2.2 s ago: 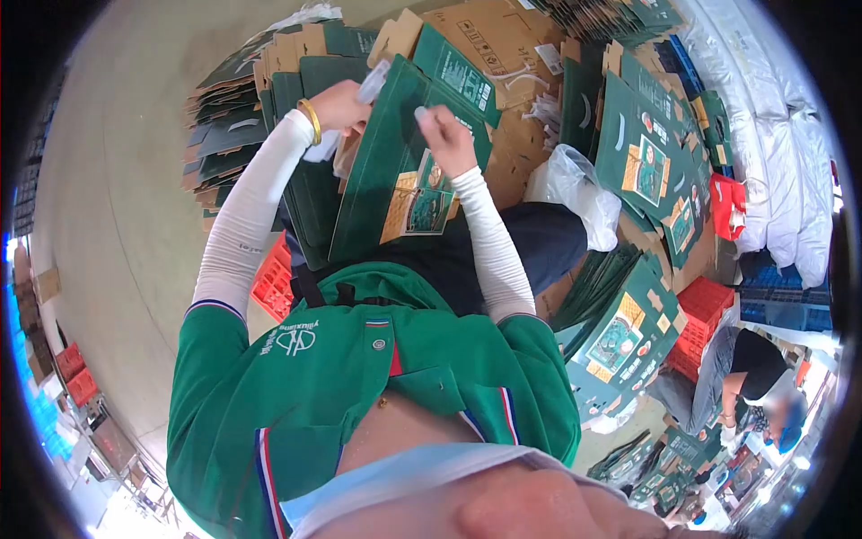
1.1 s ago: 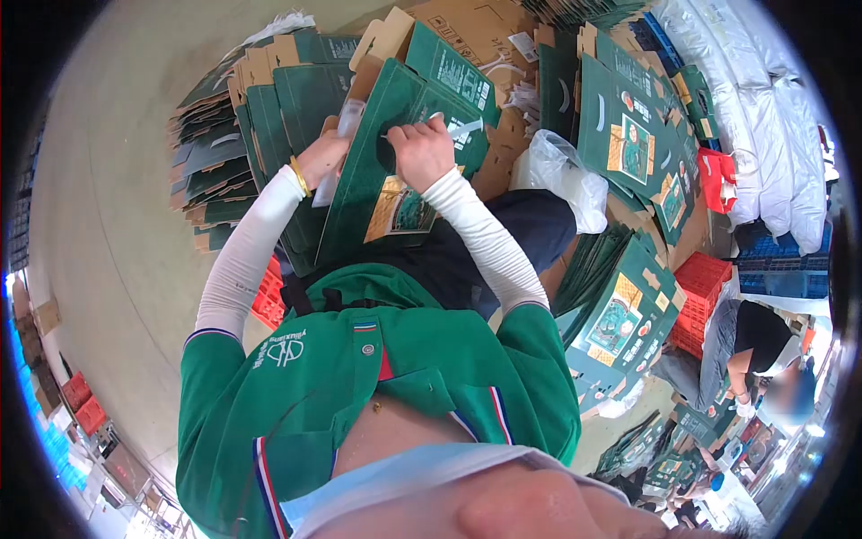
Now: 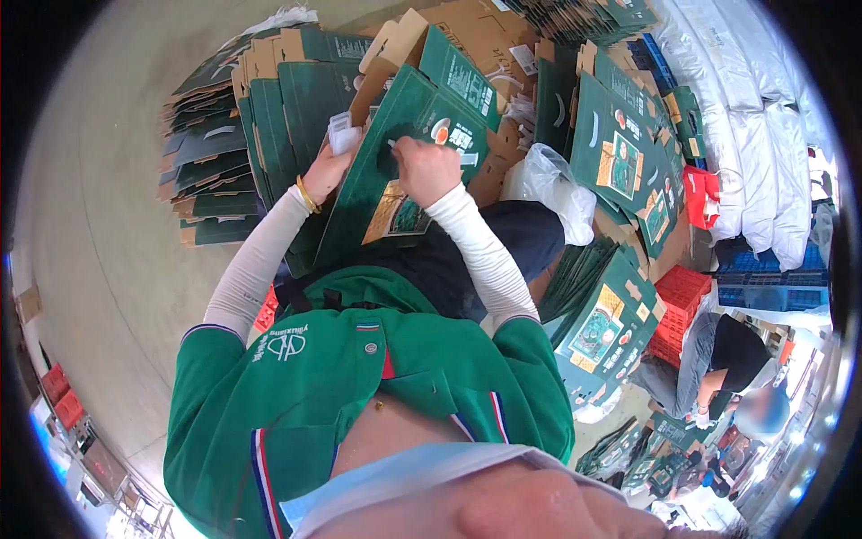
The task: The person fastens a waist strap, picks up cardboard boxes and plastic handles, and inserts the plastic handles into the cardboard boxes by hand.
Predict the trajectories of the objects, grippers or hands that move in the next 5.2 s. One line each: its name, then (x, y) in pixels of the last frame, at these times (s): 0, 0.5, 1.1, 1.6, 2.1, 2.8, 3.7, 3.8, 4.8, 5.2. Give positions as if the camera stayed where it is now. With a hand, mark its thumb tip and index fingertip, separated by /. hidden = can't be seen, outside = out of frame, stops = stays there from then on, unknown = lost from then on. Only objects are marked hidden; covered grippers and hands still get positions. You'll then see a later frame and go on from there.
green flat cardboard box: (411, 148) (402, 148) (406, 155) (390, 152) (395, 154) (389, 157) (459, 94) (488, 96) (626, 146) (626, 146)
translucent plastic handle: (434, 152) (391, 159) (386, 187) (380, 164) (391, 166) (379, 167) (421, 75) (453, 72) (606, 127) (606, 127)
bunch of translucent plastic strips: (342, 137) (329, 144) (319, 205) (314, 198) (322, 201) (322, 205) (353, 122) (380, 111) (321, 151) (339, 149)
left hand: (361, 149)/(368, 131) (347, 150)/(359, 144) (339, 220)/(323, 221) (339, 202)/(340, 206) (347, 217)/(345, 220) (348, 214)/(349, 210) (390, 129)/(402, 116) (422, 125)/(426, 116) (335, 131)/(339, 132) (329, 150)/(329, 135)
right hand: (399, 154)/(406, 153) (402, 185)/(399, 170) (381, 236)/(371, 230) (359, 207)/(362, 201) (365, 204)/(368, 198) (362, 205)/(365, 202) (479, 172)/(482, 154) (505, 171)/(509, 156) (370, 126)/(362, 129) (352, 121)/(348, 131)

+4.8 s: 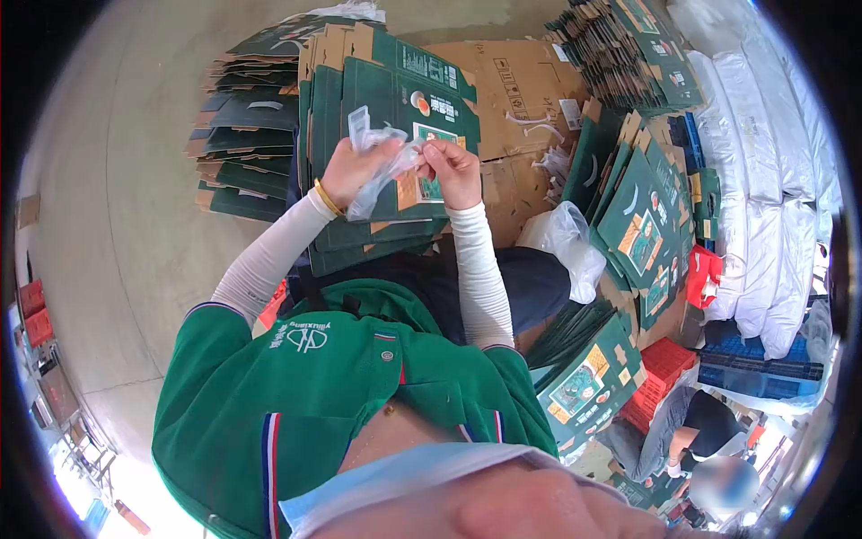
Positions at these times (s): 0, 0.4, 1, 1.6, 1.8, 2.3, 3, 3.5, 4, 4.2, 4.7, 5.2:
green flat cardboard box: (404, 121) (404, 121) (404, 121) (451, 128) (449, 137) (430, 162) (453, 160) (483, 178) (500, 199) (510, 191) stops
translucent plastic handle: hidden hidden hidden hidden (536, 180) (493, 148) (492, 125) (483, 94) (551, 185) (522, 216) (524, 218) (526, 211)
bunch of translucent plastic strips: (377, 162) (393, 165) (352, 60) (366, 64) (359, 76) (365, 83) (375, 76) (425, 101) (450, 150) (443, 161) (438, 170) (437, 177)
left hand: (396, 146)/(398, 148) (387, 164)/(391, 150) (363, 56)/(353, 51) (367, 70)/(357, 63) (367, 74)/(358, 76) (359, 88)/(354, 83) (403, 67)/(394, 76) (435, 105)/(431, 104) (467, 164)/(466, 154) (470, 168)/(470, 159) (458, 180)/(462, 172) (454, 189)/(461, 182)
right hand: (429, 150)/(419, 151) (411, 139)/(404, 148) (513, 168)/(520, 162) (517, 172)/(519, 171) (505, 175)/(505, 167) (529, 134)/(528, 135) (497, 114)/(502, 100) (483, 95)/(482, 83) (507, 164)/(506, 157) (488, 199)/(487, 187) (481, 208)/(480, 197) (484, 197)/(486, 193)

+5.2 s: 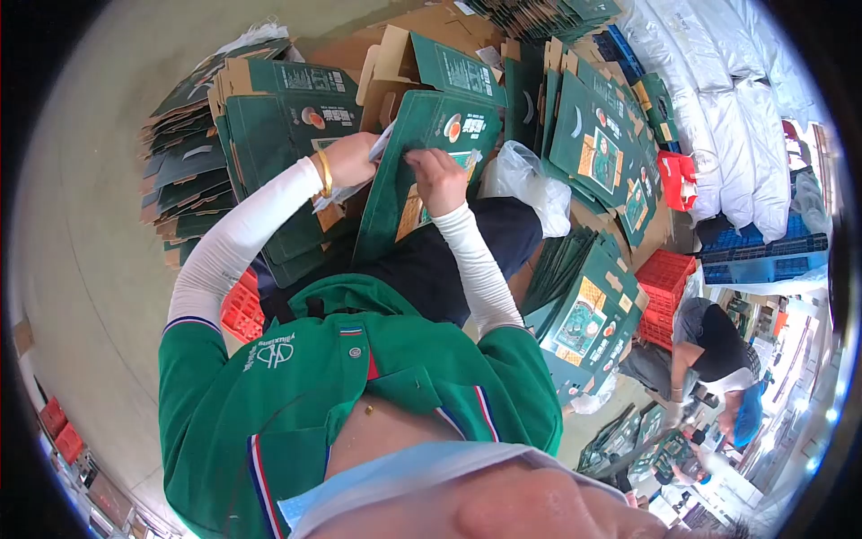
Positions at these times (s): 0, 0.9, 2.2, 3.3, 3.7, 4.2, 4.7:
green flat cardboard box: (428, 146) (426, 144) (417, 143) (404, 148) (406, 154) (421, 158) (409, 163)
translucent plastic handle: (461, 160) (438, 157) (394, 158) (398, 158) (387, 183) (383, 153) (369, 159)
bunch of translucent plastic strips: (366, 159) (359, 152) (345, 153) (336, 187) (335, 205) (328, 192) (306, 192)
left hand: (386, 164)/(391, 155) (384, 161)/(390, 145) (372, 158)/(377, 145) (364, 196)/(366, 180) (362, 207)/(364, 199) (361, 186)/(368, 173) (337, 183)/(339, 175)
right hand: (417, 161)/(417, 157) (421, 159)/(427, 156) (402, 180)/(404, 170) (418, 161)/(405, 161) (391, 225)/(385, 213) (383, 196)/(387, 190) (357, 199)/(363, 193)

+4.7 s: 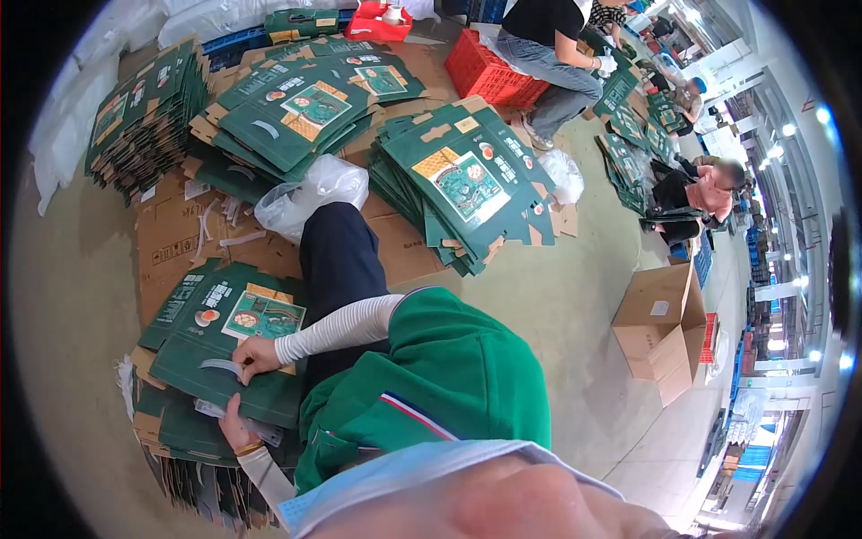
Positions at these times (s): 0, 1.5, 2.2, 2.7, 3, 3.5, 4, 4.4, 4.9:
green flat cardboard box: (232, 334) (241, 340) (192, 341) (198, 275) (241, 151) (269, 127) stops
translucent plastic handle: (222, 365) (234, 377) (175, 393) (187, 324) (214, 179) (247, 152) stops
translucent plastic handle: hidden hidden hidden hidden hidden (233, 247) (260, 243) (254, 264) (217, 313)
bunch of translucent plastic strips: (236, 420) (247, 426) (180, 444) (197, 397) (204, 425) (207, 432) (204, 426) (209, 414) (249, 376)
left hand: (234, 395)/(231, 389) (241, 400)/(245, 393) (185, 422)/(183, 408) (186, 375)/(188, 367) (188, 407)/(191, 394) (185, 420)/(192, 404) (187, 411)/(190, 405) (199, 394)/(206, 397) (233, 355)/(240, 346)
right hand: (248, 387)/(245, 380) (258, 393)/(258, 384) (259, 377)/(275, 379) (254, 283)/(246, 270) (286, 157)/(283, 159) (255, 257)/(251, 243) (275, 254)/(275, 249) (273, 274)/(272, 268) (238, 347)/(236, 340)

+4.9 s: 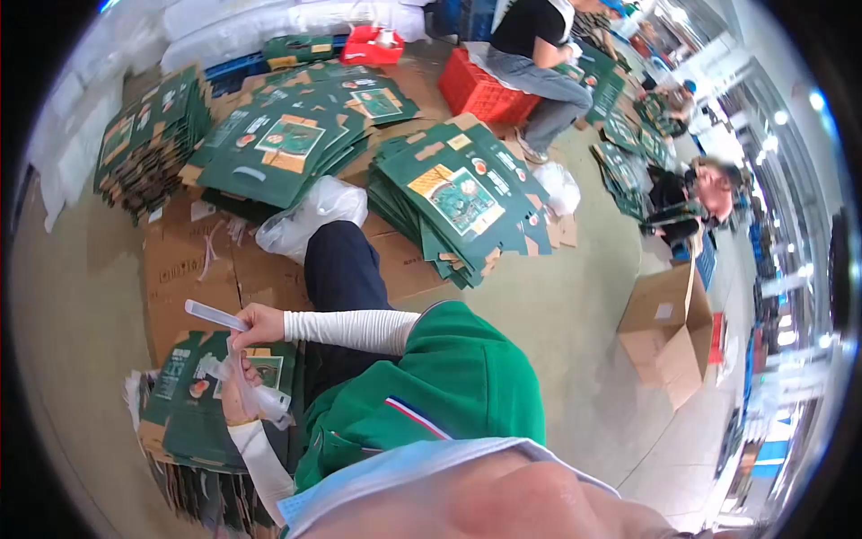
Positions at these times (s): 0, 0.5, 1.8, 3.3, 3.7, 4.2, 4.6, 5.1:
green flat cardboard box: (215, 402) (215, 402) (215, 402) (215, 402) (228, 388) (219, 380) (213, 371) (223, 388)
translucent plastic handle: (218, 317) (219, 353) (203, 340) (260, 255) (211, 266) (194, 300) (184, 327) (173, 356)
bunch of translucent plastic strips: (249, 384) (267, 408) (180, 425) (148, 418) (150, 426) (149, 405) (147, 377) (171, 408)
left hand: (233, 362)/(241, 354) (269, 407)/(278, 397) (172, 410)/(179, 406) (159, 427)/(149, 430) (142, 409)/(140, 412) (150, 387)/(137, 381) (157, 377)/(159, 378) (173, 392)/(182, 389)
right hand: (237, 350)/(236, 344) (245, 378)/(247, 373) (228, 366)/(214, 367) (261, 311)/(250, 302) (235, 323)/(234, 311) (158, 348)/(157, 342) (153, 326)/(153, 329) (164, 364)/(164, 362)

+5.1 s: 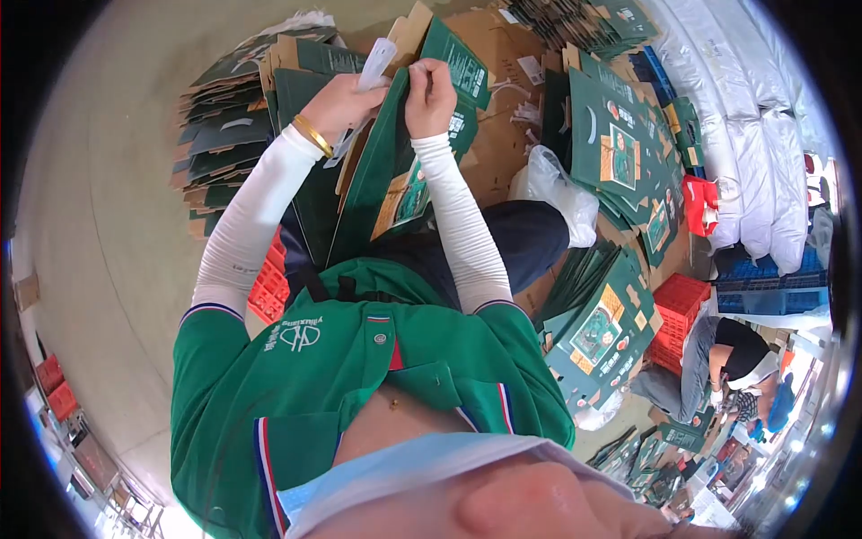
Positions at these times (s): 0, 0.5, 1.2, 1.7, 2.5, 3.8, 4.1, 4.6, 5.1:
green flat cardboard box: (404, 155) (395, 147) (410, 142) (417, 150) (422, 140) (478, 163) (453, 149) (447, 142) (430, 148)
translucent plastic handle: (428, 84) (440, 149) (451, 165) (460, 170) (457, 168) hidden hidden hidden (385, 169)
bunch of translucent plastic strips: (364, 88) (324, 117) (344, 103) (389, 97) (355, 111) (352, 125) (352, 136) (349, 132) (323, 163)
left hand: (391, 91)/(394, 101) (358, 112)/(355, 114) (366, 113)/(358, 116) (394, 124)/(388, 129) (369, 127)/(367, 131) (370, 150)/(373, 129) (377, 150)/(380, 126) (367, 149)/(371, 127) (336, 165)/(346, 173)
right hand: (416, 71)/(417, 71) (401, 128)/(400, 122) (394, 144)/(406, 141) (409, 147)/(415, 141) (401, 148)/(402, 140) (405, 163)/(408, 157) (397, 158)/(402, 147) (399, 159)/(405, 155) (387, 213)/(390, 207)

